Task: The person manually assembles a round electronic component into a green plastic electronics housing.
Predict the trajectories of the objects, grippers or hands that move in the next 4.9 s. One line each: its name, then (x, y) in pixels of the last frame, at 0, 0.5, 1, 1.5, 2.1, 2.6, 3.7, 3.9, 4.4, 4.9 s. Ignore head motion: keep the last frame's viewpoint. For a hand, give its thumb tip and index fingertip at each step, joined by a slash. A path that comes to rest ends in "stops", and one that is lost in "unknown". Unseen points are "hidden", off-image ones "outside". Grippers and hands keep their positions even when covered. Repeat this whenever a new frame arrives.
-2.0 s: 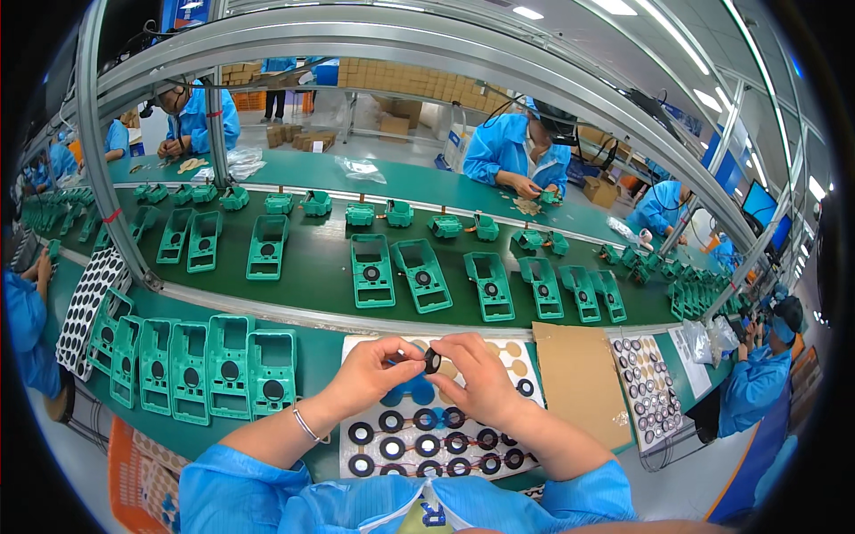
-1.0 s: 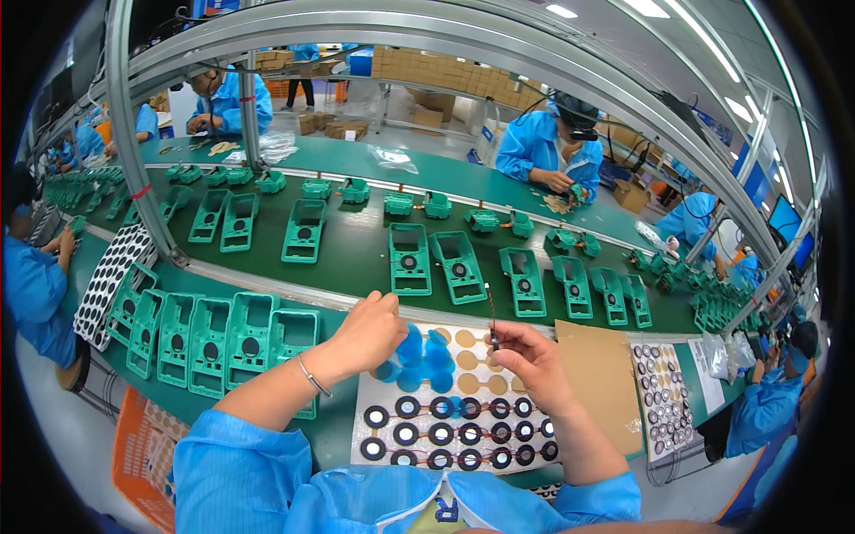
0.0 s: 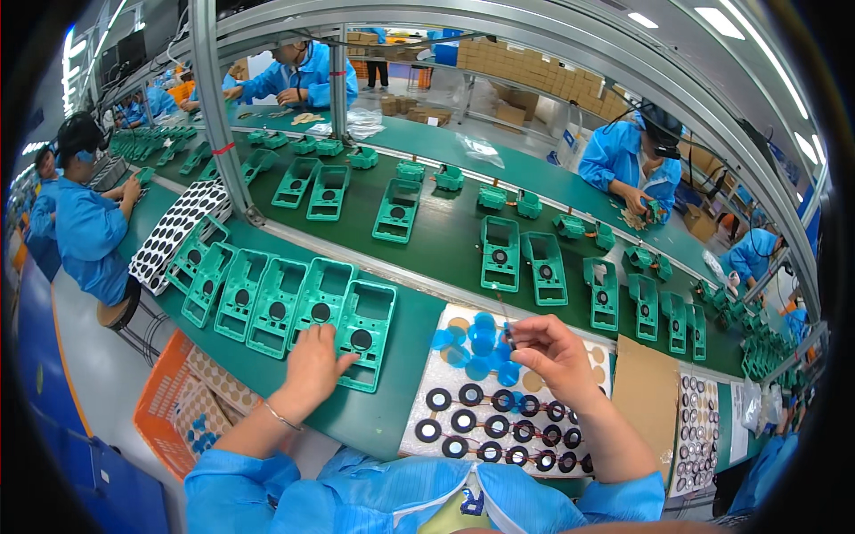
green plastic housing: (365, 334) (365, 334) (398, 322) (414, 312) (407, 304) (460, 284) (555, 247) stops
green plastic housing: (322, 304) (337, 291) stops
round black wired speaker: (509, 336) (415, 338) (388, 322) (395, 325) (392, 316) (456, 295) (551, 249) stops
round black wired speaker: hidden hidden hidden hidden hidden hidden hidden (558, 399) (536, 368) (508, 353)
left hand: (352, 357)/(332, 334) (362, 324)/(354, 311) (373, 323)/(376, 306) (393, 343)/(388, 301) (392, 336)/(388, 298) (427, 306)/(434, 276) (432, 311)/(435, 303) (413, 333)/(419, 324) (465, 345)/(474, 327) (503, 345)/(509, 344)
right hand: (516, 356)/(517, 331) (429, 353)/(428, 326) (417, 344)/(414, 320) (422, 352)/(411, 330) (436, 336)/(449, 297) (449, 300)/(454, 293) (536, 417)/(539, 408) (565, 392)/(570, 387) (551, 348)/(546, 351) (505, 371)/(512, 335)

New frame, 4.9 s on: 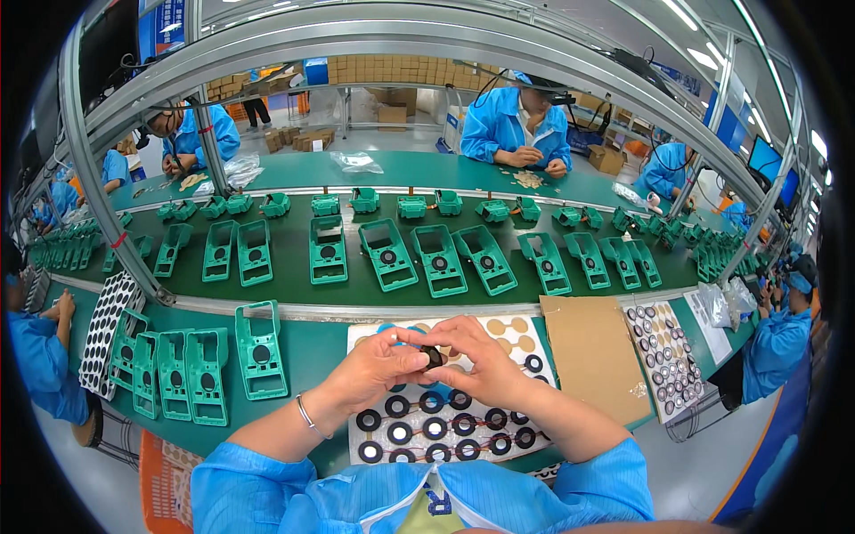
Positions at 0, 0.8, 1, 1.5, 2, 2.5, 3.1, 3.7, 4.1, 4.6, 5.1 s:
green plastic housing: (327, 250) (327, 250) (327, 250) (327, 250) (327, 250) (327, 250) (327, 250) (386, 269) (404, 315) (416, 318) (414, 311)
round black wired speaker: (430, 358) (445, 357) (472, 326) (467, 332) (461, 329) (463, 337) (458, 321) (439, 275) (389, 313) (398, 323) (391, 318)
round blue backing film: (451, 364) (430, 366) (402, 352) (395, 337) (395, 336) hidden hidden hidden hidden hidden hidden
left hand: (421, 352)/(431, 348) (419, 360)/(421, 365) (401, 355)/(402, 353) (383, 341)/(389, 339) (379, 343)/(390, 339) (357, 329)/(367, 321) (347, 260)/(338, 260) (374, 285)/(369, 282) (394, 343)/(389, 325) (404, 349)/(400, 331) (401, 348)/(395, 330)
right hand: (434, 376)/(426, 339) (446, 375)/(439, 343) (470, 346)/(465, 316) (468, 359)/(458, 328) (460, 359)/(453, 328) (461, 364)/(453, 335) (459, 348)/(453, 319) (445, 305)/(449, 278) (417, 342)/(405, 322) (439, 346)/(412, 331) (452, 323)/(466, 285)

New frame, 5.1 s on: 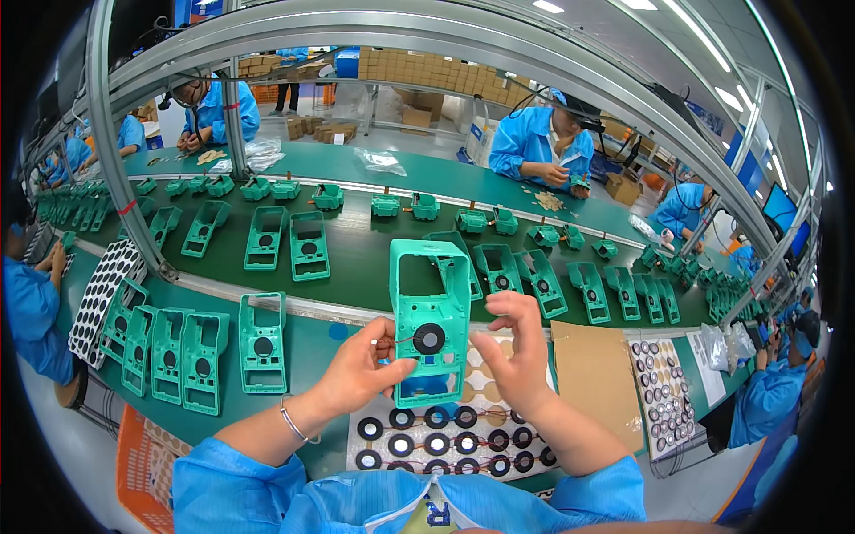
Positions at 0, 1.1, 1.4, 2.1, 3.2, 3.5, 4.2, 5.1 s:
green plastic housing: (429, 323) (397, 251) (434, 252) stops
round black wired speaker: (429, 339) (406, 255) (435, 259) stops
round black wired speaker: hidden hidden hidden (477, 381) (497, 384) (477, 382) (498, 352) (463, 358)
left hand: (415, 362)/(409, 342) (386, 255)/(378, 251) (382, 263)/(373, 254) (463, 380)/(478, 386) (479, 390)/(487, 383) (459, 386)/(461, 384) (417, 361)/(419, 360) (367, 321)/(375, 318)
right hand: (471, 342)/(490, 304) (514, 371)/(513, 362) (539, 402)/(536, 398) (482, 395)/(482, 379) (494, 400)/(501, 374) (476, 399)/(483, 371) (497, 366)/(498, 343) (467, 370)/(462, 350)

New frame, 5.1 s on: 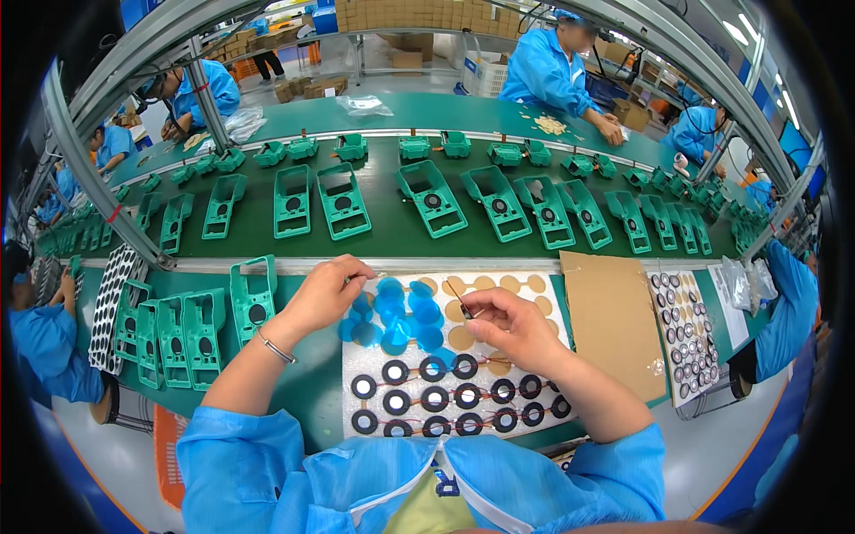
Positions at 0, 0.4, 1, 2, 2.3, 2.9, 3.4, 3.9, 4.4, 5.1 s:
green plastic housing: (293, 202) (293, 202) (310, 193) (360, 274) (353, 269) (395, 255) (382, 269) (374, 272) (377, 257) (354, 277)
round black wired speaker: (466, 311) (466, 311) (463, 261) (403, 282) (397, 279) (409, 263) (402, 277) (399, 280) (396, 270) (378, 297)
left hand: (360, 280)/(369, 275) (315, 253)/(323, 247) (347, 210)/(345, 217) (394, 314)/(389, 293) (387, 312)/(381, 290) (391, 288)/(389, 269) (377, 277)/(362, 281) (372, 269)/(357, 274) (378, 265)/(358, 247) (370, 324)/(374, 296)
right hand: (471, 326)/(465, 302) (472, 328)/(466, 302) (458, 274)/(465, 258) (416, 311)/(409, 283) (425, 301)/(429, 268) (410, 254)/(412, 258) (400, 280)/(411, 272) (411, 266)/(416, 263) (411, 261)/(420, 253) (377, 294)/(377, 288)

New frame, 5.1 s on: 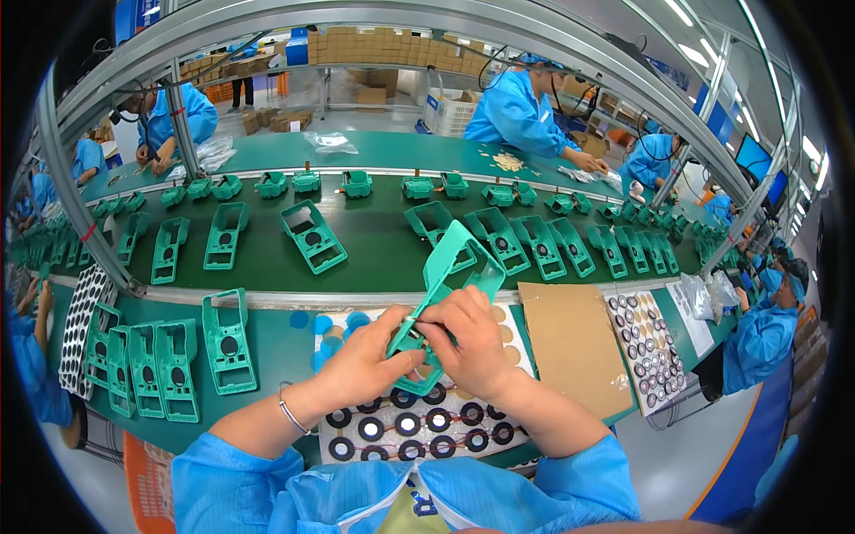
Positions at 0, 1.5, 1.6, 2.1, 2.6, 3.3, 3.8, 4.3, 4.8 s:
green plastic housing: (442, 307) (419, 319) (415, 317) (417, 314) (386, 265) (378, 257) stops
round black wired speaker: (438, 327) (416, 332) (411, 330) (411, 335) (383, 266) (377, 259) stops
round black wired speaker: hidden hidden hidden hidden hidden hidden (451, 357) (406, 361) (398, 370)
round blue backing film: hidden hidden hidden hidden hidden hidden (454, 357) (425, 359) (397, 359)
left hand: (421, 354)/(417, 328) (413, 365)/(409, 340) (406, 364)/(403, 335) (406, 371)/(395, 345) (378, 280)/(376, 276) (334, 292)/(336, 273) (387, 368)/(399, 366) (389, 367)/(402, 374) (381, 371)/(385, 380)
right hand: (424, 326)/(428, 320) (425, 328)/(427, 315) (439, 325)/(453, 303) (417, 331)/(418, 314) (470, 274)/(470, 270) (487, 394)/(483, 382) (461, 353)/(457, 348) (412, 382)/(407, 357) (403, 388)/(396, 357)

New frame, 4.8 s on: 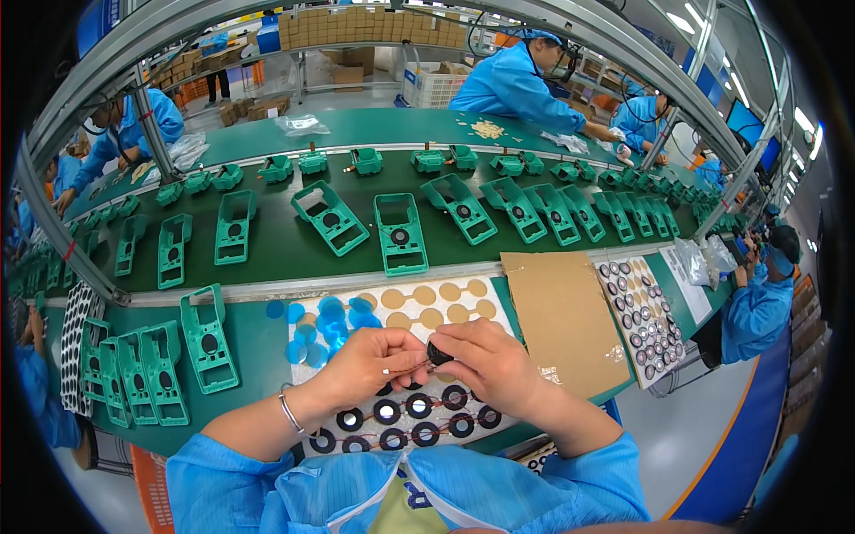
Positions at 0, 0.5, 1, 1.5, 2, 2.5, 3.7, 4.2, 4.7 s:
green plastic housing: (399, 234) (399, 234) (399, 234) (408, 230) (404, 215) stops
green plastic housing: (330, 218) (330, 218) (330, 218) (330, 218) (335, 219) (339, 279) (300, 301) (334, 280) (329, 227)
round black wired speaker: (399, 236) (399, 236) (399, 236) (406, 232) (402, 219) stops
round black wired speaker: (440, 351) (474, 309) (449, 306) (438, 240) (411, 226) (367, 285) (364, 307) (367, 284) (335, 228)
round blue backing film: (425, 339) (397, 342) (380, 340) stops
left hand: (422, 354)/(426, 363) (382, 345)/(380, 346) (352, 322)/(342, 319) (393, 222)/(393, 227) (320, 215)/(317, 224) (341, 278)/(342, 266) (332, 306)/(330, 277) (338, 277)/(340, 251) (321, 217)/(318, 214)
right hand: (446, 369)/(439, 338) (482, 321)/(476, 293) (457, 318)/(449, 294) (432, 224)/(433, 229) (411, 222)/(411, 218) (377, 304)/(373, 282) (384, 335)/(383, 291) (372, 281)/(376, 271) (410, 379)/(409, 368)

